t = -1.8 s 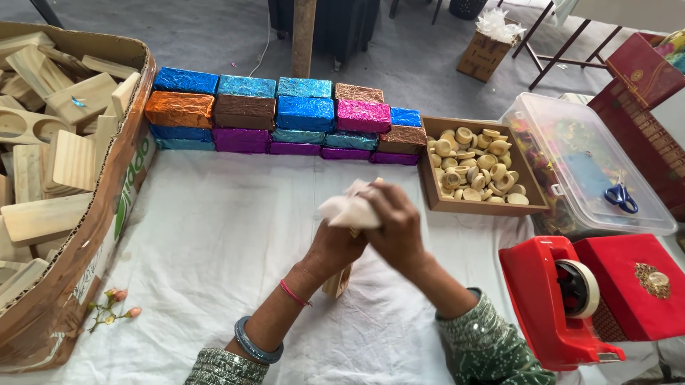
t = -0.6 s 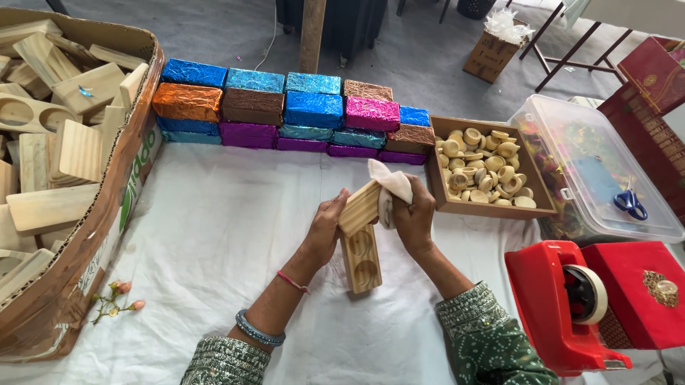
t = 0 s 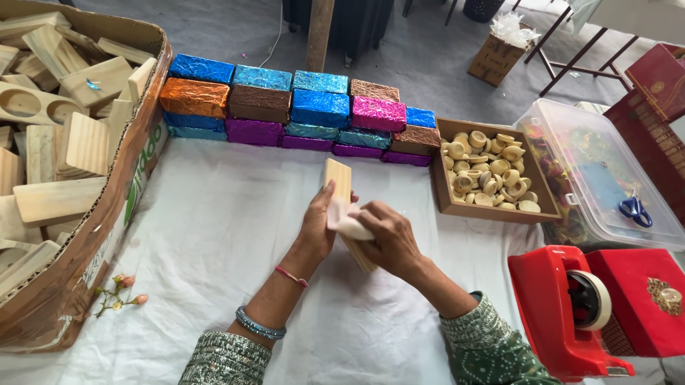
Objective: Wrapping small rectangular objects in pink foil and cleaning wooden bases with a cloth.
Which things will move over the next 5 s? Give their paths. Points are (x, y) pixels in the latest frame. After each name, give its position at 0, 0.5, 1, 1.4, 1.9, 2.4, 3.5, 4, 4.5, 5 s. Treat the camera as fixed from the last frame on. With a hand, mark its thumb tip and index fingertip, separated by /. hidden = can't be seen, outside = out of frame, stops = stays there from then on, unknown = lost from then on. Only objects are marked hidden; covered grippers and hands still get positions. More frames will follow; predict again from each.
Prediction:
wooden two-well box with swivel lid: (345, 212) (339, 199) (341, 201) (368, 194) (381, 206) hidden (370, 206) (367, 213) (356, 217) (360, 205)
pale pink-white cloth: (348, 221) (343, 234) (362, 220) (383, 225) (377, 241) hidden (394, 234) (386, 239) (387, 241) (361, 260)
left hand: (329, 181)/(348, 183) (327, 177)/(354, 183) (332, 180)/(340, 167) (374, 208)/(374, 194) (383, 199)/(379, 199) (371, 192)/(374, 176) (387, 207)/(378, 187) (389, 207)/(384, 196) (349, 189)/(351, 184) (370, 203)/(359, 194)
right hand: (356, 228)/(356, 208) (361, 239)/(338, 221) (371, 225)/(367, 202) (386, 230)/(376, 207) (380, 239)/(376, 225) (360, 207)/(347, 196) (390, 232)/(382, 217) (383, 243)/(381, 230) (385, 241)/(383, 223) (362, 265)/(364, 240)

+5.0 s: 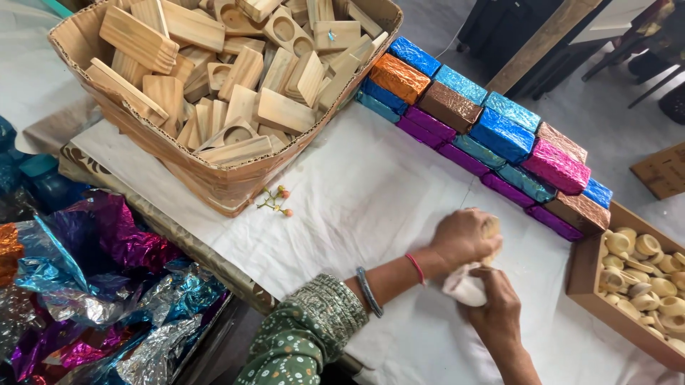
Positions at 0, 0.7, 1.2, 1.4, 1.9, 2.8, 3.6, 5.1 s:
wooden two-well box with swivel lid: (489, 237) (448, 210) (489, 247) (486, 225) (511, 250) (495, 226) (464, 216) (497, 234)
pale pink-white cloth: (467, 286) (483, 263) (529, 257) (482, 260) (554, 272) (478, 276) (506, 274) (461, 282)
left hand: (503, 240)/(492, 227) (431, 184)/(435, 183) (479, 234)/(494, 236) (473, 226)/(490, 228) (492, 236)/(498, 237) (490, 227)/(495, 220) (459, 181)/(462, 183) (508, 226)/(501, 221)
right hand: (464, 290)/(480, 270) (477, 274)/(501, 250) (517, 267)/(554, 247) (485, 275)/(504, 250) (553, 269)/(561, 253) (477, 287)/(486, 266) (511, 272)/(512, 267) (474, 293)/(470, 262)

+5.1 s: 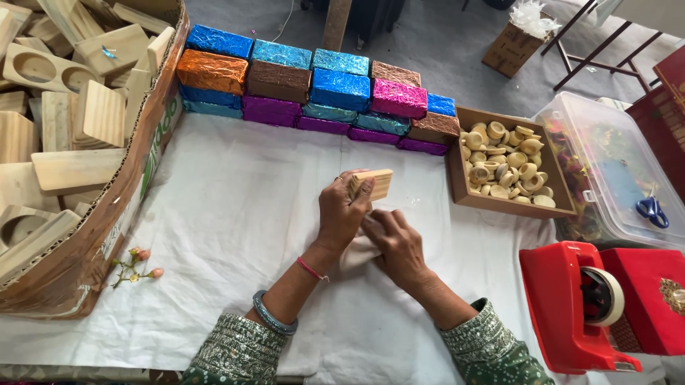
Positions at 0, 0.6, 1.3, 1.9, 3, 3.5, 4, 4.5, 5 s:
wooden two-well box with swivel lid: (367, 189) (355, 182) (388, 198) (368, 188) (375, 233) (378, 231) (338, 193) (381, 191) (377, 194)
pale pink-white cloth: (362, 246) (378, 232) (382, 251) (375, 248) (405, 214) (407, 246) (365, 267) (432, 213) (410, 205)
left hand: (372, 179)/(368, 175) (342, 164)/(350, 162) (398, 202)/(393, 195) (368, 184)/(374, 177) (380, 196)/(387, 195) (366, 181)/(388, 179) (301, 164)/(325, 165) (351, 183)/(370, 181) (370, 198)/(375, 187)
right hand: (377, 248)/(360, 224) (376, 238)/(378, 211) (392, 248)/(382, 220) (373, 244)/(367, 221) (411, 214)/(415, 187) (389, 227)/(378, 213) (356, 258)/(363, 215) (414, 210)/(434, 181) (415, 206)/(444, 172)

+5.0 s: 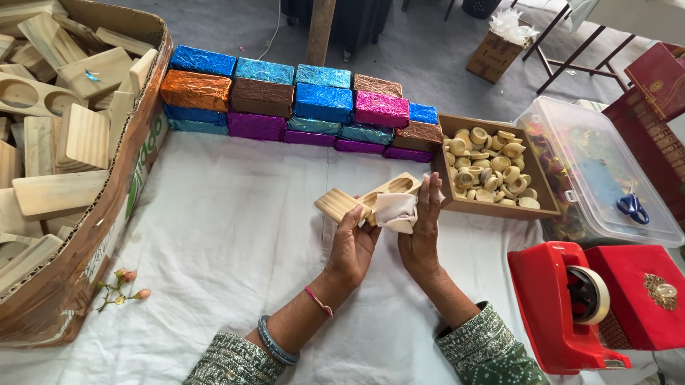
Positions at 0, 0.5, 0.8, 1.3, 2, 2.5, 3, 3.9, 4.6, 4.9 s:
wooden two-well box with swivel lid: (364, 202) (358, 199) (365, 196) (392, 203) (367, 191) (377, 213) (382, 214) (346, 200) (313, 217) (310, 230)
pale pink-white cloth: (397, 212) (368, 237) (411, 214) (379, 250) (383, 218) (444, 202) (402, 229) (412, 215) (388, 225) (388, 227)
left hand: (357, 206)/(362, 195) (343, 202)/(353, 199) (331, 198)/(349, 196) (378, 217)/(374, 200) (365, 201)/(369, 191) (375, 220)/(383, 205) (382, 222)/(389, 204) (340, 191)/(339, 185) (275, 207)/(263, 202) (255, 206)/(238, 193)
right hand: (402, 213)/(428, 177) (372, 249)/(358, 216) (403, 215)/(415, 191) (385, 231)/(379, 225) (376, 235)/(387, 207) (421, 203)/(434, 193) (393, 226)/(386, 214) (400, 211)/(399, 203) (390, 226)/(393, 205) (384, 228)/(391, 213)

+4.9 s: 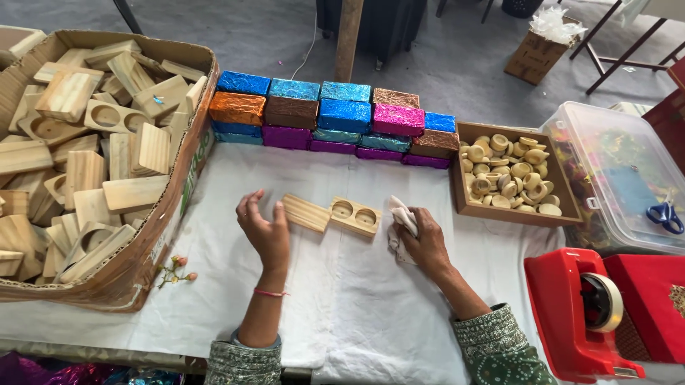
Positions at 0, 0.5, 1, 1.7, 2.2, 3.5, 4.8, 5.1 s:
pale pink-white cloth: (401, 225) (400, 226) (372, 220) (408, 232) (400, 228) (389, 217) (389, 244) (377, 235)
right hand: (397, 226)/(404, 211) (397, 228)/(400, 215) (362, 240)/(373, 200) (410, 237)/(409, 208) (398, 248)/(400, 219) (397, 243)/(394, 224) (388, 236)/(379, 231) (379, 247)/(377, 240)

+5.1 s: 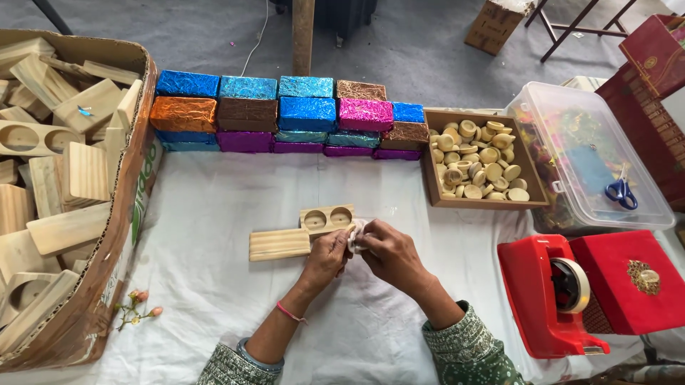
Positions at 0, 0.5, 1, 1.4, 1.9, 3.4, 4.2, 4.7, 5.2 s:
small round wooden cap: (350, 230) (351, 233) (352, 236) (359, 237) (346, 226) (358, 234) (355, 236) (343, 227) (338, 218)
left hand: (347, 231)/(354, 247) (356, 240)/(354, 245) (353, 238)/(356, 248) (359, 244)/(365, 233) (345, 234)/(349, 217) (357, 240)/(365, 228) (356, 240)/(364, 233) (352, 240)/(353, 217) (344, 231)/(336, 209)
right hand: (360, 248)/(358, 241) (362, 241)/(357, 223) (360, 239)/(360, 223) (368, 238)/(366, 220) (359, 241)/(363, 223) (370, 238)/(366, 217) (364, 240)/(362, 220) (360, 244)/(354, 227) (377, 233)/(367, 223)

